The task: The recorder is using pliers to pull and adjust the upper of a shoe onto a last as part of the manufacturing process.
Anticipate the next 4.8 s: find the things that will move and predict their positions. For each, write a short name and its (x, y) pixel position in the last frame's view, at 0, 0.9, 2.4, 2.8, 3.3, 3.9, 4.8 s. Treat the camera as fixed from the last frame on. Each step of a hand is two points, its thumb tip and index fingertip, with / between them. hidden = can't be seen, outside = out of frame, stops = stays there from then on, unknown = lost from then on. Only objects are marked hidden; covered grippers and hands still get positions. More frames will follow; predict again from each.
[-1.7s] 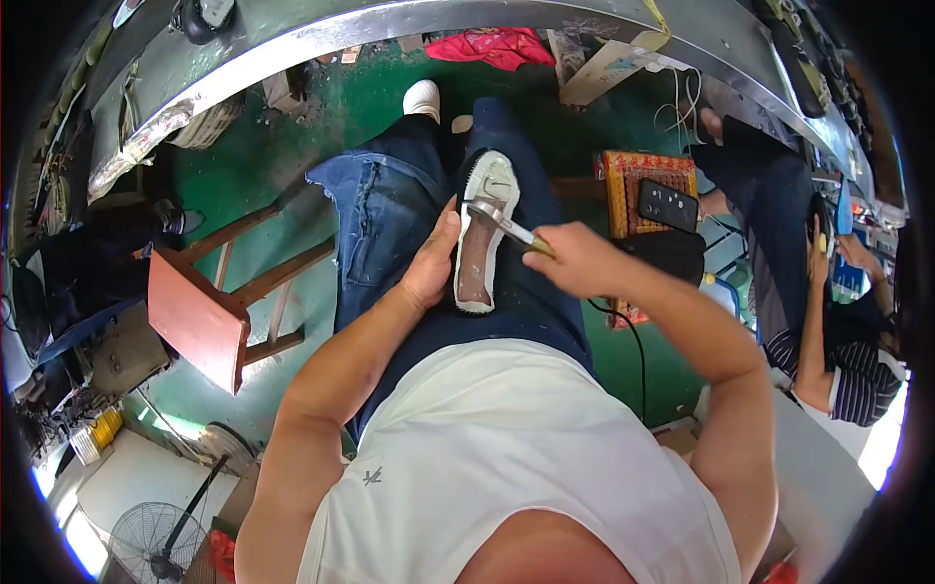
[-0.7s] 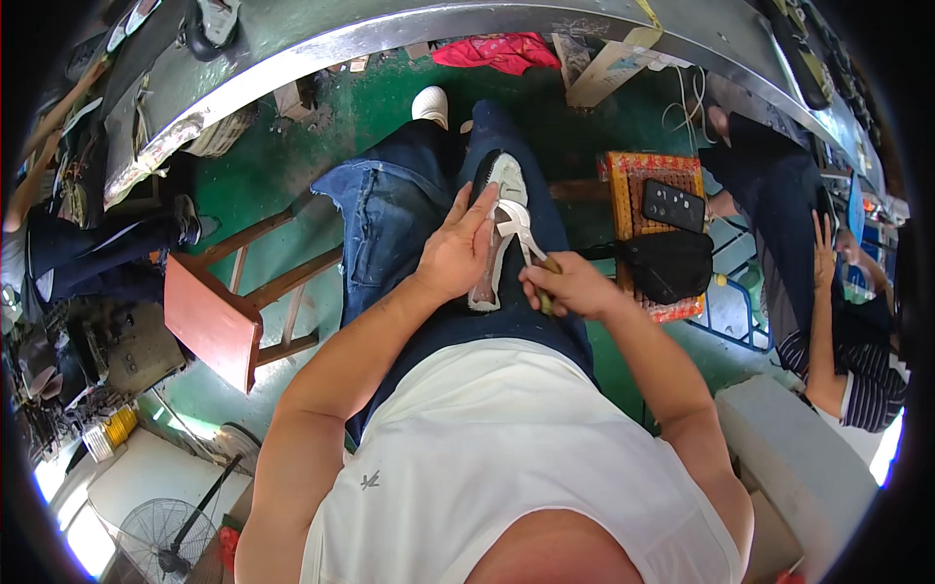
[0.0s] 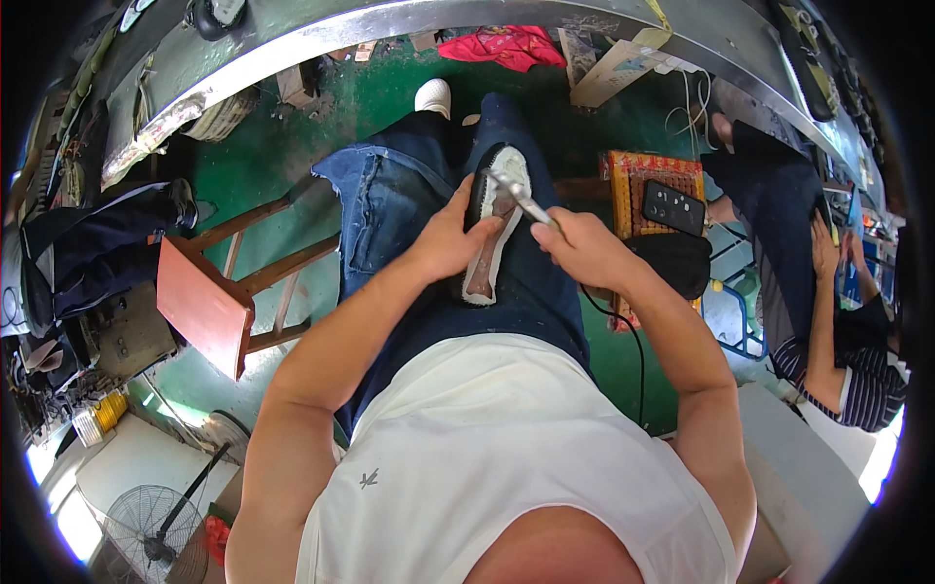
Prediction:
metal lasting pliers: (532, 207) (518, 216) (542, 205) (559, 136) (527, 172) (533, 203) (539, 166)
black loafer on a last: (494, 225) (496, 221) outside outside hidden hidden hidden
black loafer on a last: hidden hidden (220, 10) (409, 88) (471, 236) (477, 251) (475, 199)
left hand: (491, 221)/(459, 174) (484, 266)/(455, 205) outside (367, 55)/(373, 51) (480, 276)/(458, 184) (470, 287)/(466, 178) (461, 198)/(462, 182)
right hand: (535, 232)/(548, 240) (528, 235)/(546, 242) (547, 219)/(537, 237) (548, 146)/(531, 154) (497, 216)/(491, 182) (501, 236)/(497, 203) (493, 206)/(521, 176)

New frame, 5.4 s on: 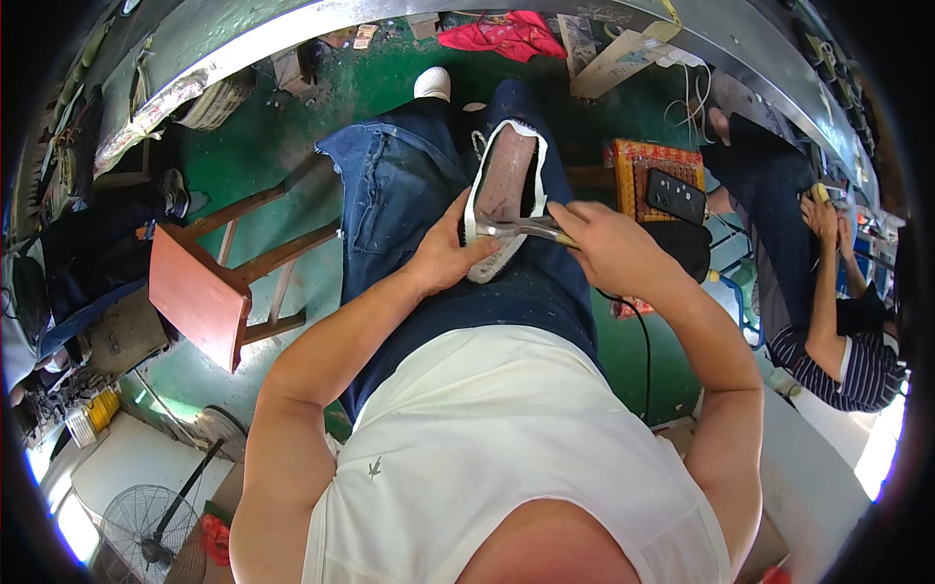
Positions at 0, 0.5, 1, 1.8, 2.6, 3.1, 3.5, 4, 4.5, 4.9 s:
metal lasting pliers: (529, 229) (528, 224) (500, 224) (513, 154) (571, 196) (546, 211) (520, 203) (520, 201) (557, 196) (539, 155)
black loafer on a last: (503, 197) (506, 194) (488, 189) (491, 193) (476, 156) (487, 199) (488, 203) stops
left hand: (496, 245)/(478, 191) (493, 253)/(472, 189) (437, 183)/(459, 185) (491, 211)/(489, 166) (455, 186)/(430, 121) (456, 158)/(481, 167) (449, 168)/(464, 164) (464, 169)/(464, 158) (502, 166)/(493, 160) (504, 177)/(480, 168)
right hand: (572, 248)/(558, 214) (565, 250)/(559, 229) (526, 252)/(529, 238) (525, 174)/(540, 180) (569, 215)/(561, 225) (565, 253)/(561, 243) (543, 235)/(539, 217) (530, 229)/(541, 235) (574, 225)/(568, 234) (556, 184)/(571, 204)

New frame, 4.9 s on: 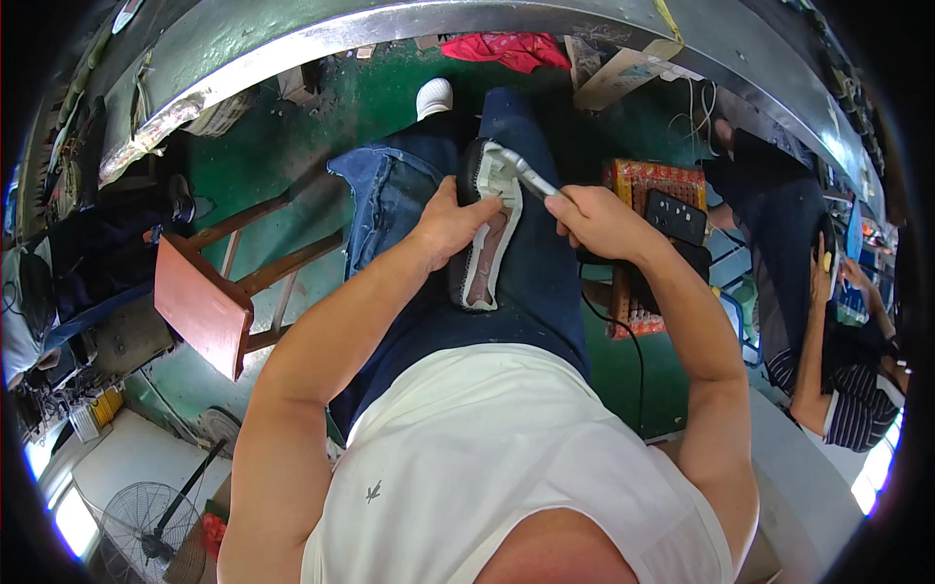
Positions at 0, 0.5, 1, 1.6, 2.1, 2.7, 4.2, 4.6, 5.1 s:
metal lasting pliers: (532, 178) (531, 266) (525, 217) (554, 135) outside outside (530, 196) (543, 222) (494, 193)
black loafer on a last: (488, 223) (486, 223) (489, 219) (481, 222) outside outside hidden hidden hidden
black loafer on a last: hidden hidden hidden hidden hidden outside (469, 276) (478, 267) (483, 233)
left hand: (497, 199)/(474, 187) (498, 203)/(480, 185) (488, 250)/(445, 190) (470, 277)/(445, 186) outside outside (482, 306)/(486, 212) (480, 191)/(508, 229) (466, 159)/(471, 160)
right hand: (548, 209)/(564, 228) (552, 288)/(562, 275) (546, 251)/(555, 260) (576, 168)/(579, 174) outside (600, 9)/outside (505, 247)/(502, 210) (505, 267)/(519, 210) (501, 276)/(496, 181)

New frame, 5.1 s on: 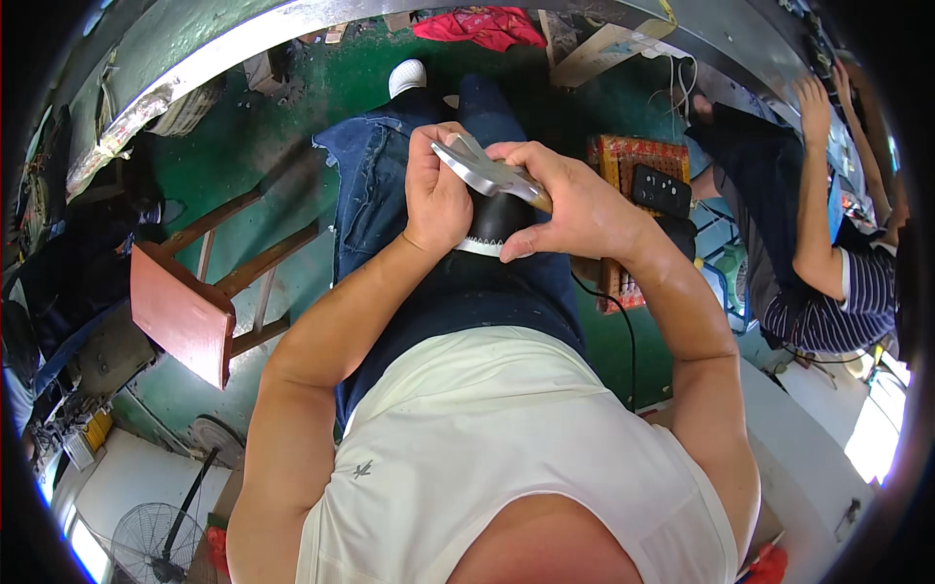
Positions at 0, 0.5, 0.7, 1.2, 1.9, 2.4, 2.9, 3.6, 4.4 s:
metal lasting pliers: (494, 174) (468, 142) (498, 87) (537, 173) (538, 186) (516, 246) (488, 246) (539, 191) (556, 200)
black loafer on a last: (489, 216) (479, 197) (485, 164) (483, 174) (484, 218) (494, 214) (472, 197) (481, 197) (481, 185)
left hand: (462, 139)/(465, 140) (440, 169)/(455, 142) (479, 214)/(462, 151) (451, 157)/(455, 154) (460, 254)/(473, 199) (473, 265)/(448, 200) (423, 195)/(437, 188) (467, 219)/(473, 178) (445, 252)/(432, 168)
right hand: (505, 259)/(495, 162) (498, 218)/(498, 137) (489, 170)/(521, 106) (498, 199)/(509, 192) (525, 230)/(522, 212) (556, 273)/(550, 249) (514, 271)/(520, 257) (545, 223)/(556, 223) (555, 224)/(553, 236)

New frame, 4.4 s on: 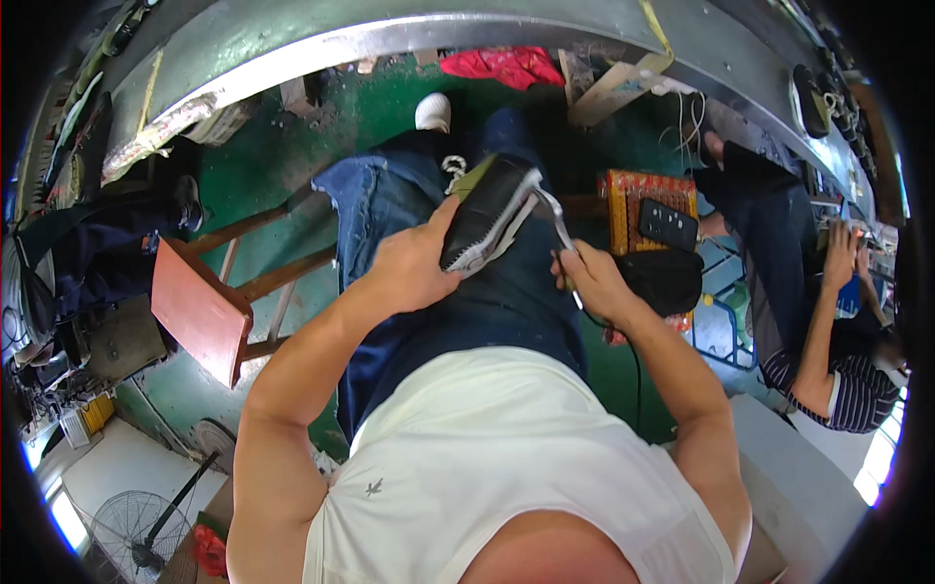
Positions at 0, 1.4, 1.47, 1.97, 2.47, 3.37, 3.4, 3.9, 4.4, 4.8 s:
metal lasting pliers: (561, 234) (519, 247) (523, 243) (509, 237) (511, 235) (505, 225) (507, 230) (510, 260) outside outside
black loafer on a last: (489, 215) (490, 234) (492, 233) (482, 235) (487, 228) (494, 235) (493, 236) (506, 231) outside outside
left hand: (455, 276)/(447, 198) (465, 227)/(460, 234) (468, 229)/(464, 236) (460, 217)/(465, 200) (475, 220)/(460, 185) (489, 234)/(451, 191) (488, 237)/(453, 192) (487, 270)/(470, 220) (287, 13)/outside outside
right hand: (559, 255)/(557, 267) (536, 281)/(539, 265) (543, 280)/(545, 266) (520, 264)/(530, 263) (509, 266)/(509, 266) (518, 249)/(536, 248) (521, 251)/(539, 249) (532, 279)/(541, 271) (576, 16)/outside outside

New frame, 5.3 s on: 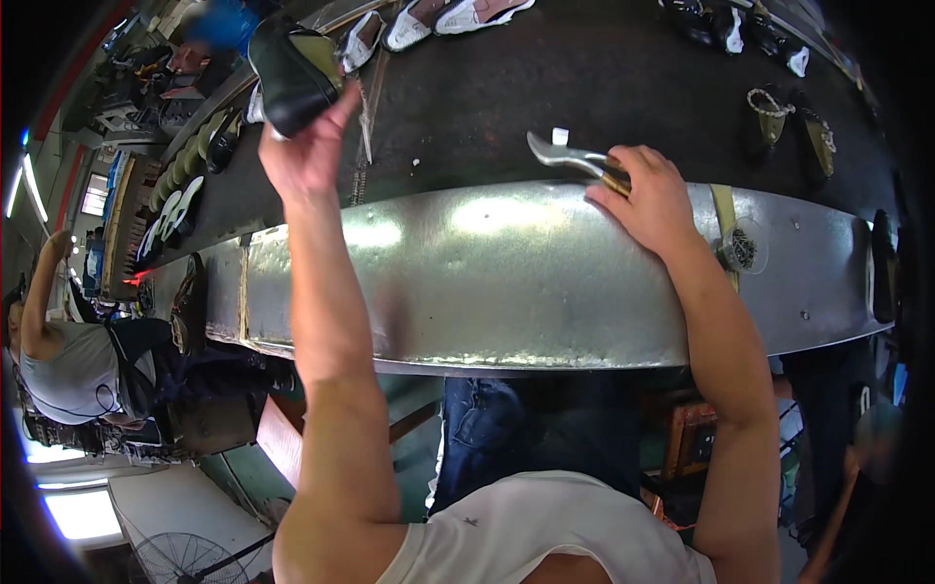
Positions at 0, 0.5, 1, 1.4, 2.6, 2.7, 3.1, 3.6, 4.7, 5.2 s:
metal lasting pliers: (584, 161) (567, 223) (564, 260) (564, 260) (564, 260) (564, 260) (564, 260) (564, 260) (538, 268) (535, 261)
black loafer on a last: (297, 76) (410, 108) (431, 114) (428, 113) (453, 108) (452, 110) (568, 82) (568, 61) (600, 62) (600, 62)
black loafer with loose white lining on a last: (484, 12) (484, 12) (484, 12) (484, 12) (484, 12) (484, 12) (484, 12) (484, 12) (484, 12) outside
left hand: (273, 94)/(301, 60) (337, 139)/(436, 99) (354, 142)/(453, 107) (359, 134)/(445, 104) (394, 118)/(469, 106) (389, 120)/(470, 104) (411, 111)/(474, 117) (430, 116)/(482, 116) (497, 24)/(455, 5) (521, 24)/(499, 26)
right hand: (594, 192)/(613, 157) (584, 239)/(590, 197) (492, 177)/(498, 172) (524, 141)/(518, 113) (458, 150)/(443, 117) (455, 154)/(449, 103) (563, 71)/(564, 82) (556, 88)/(573, 41) (547, 266)/(556, 211) (533, 267)/(543, 211)

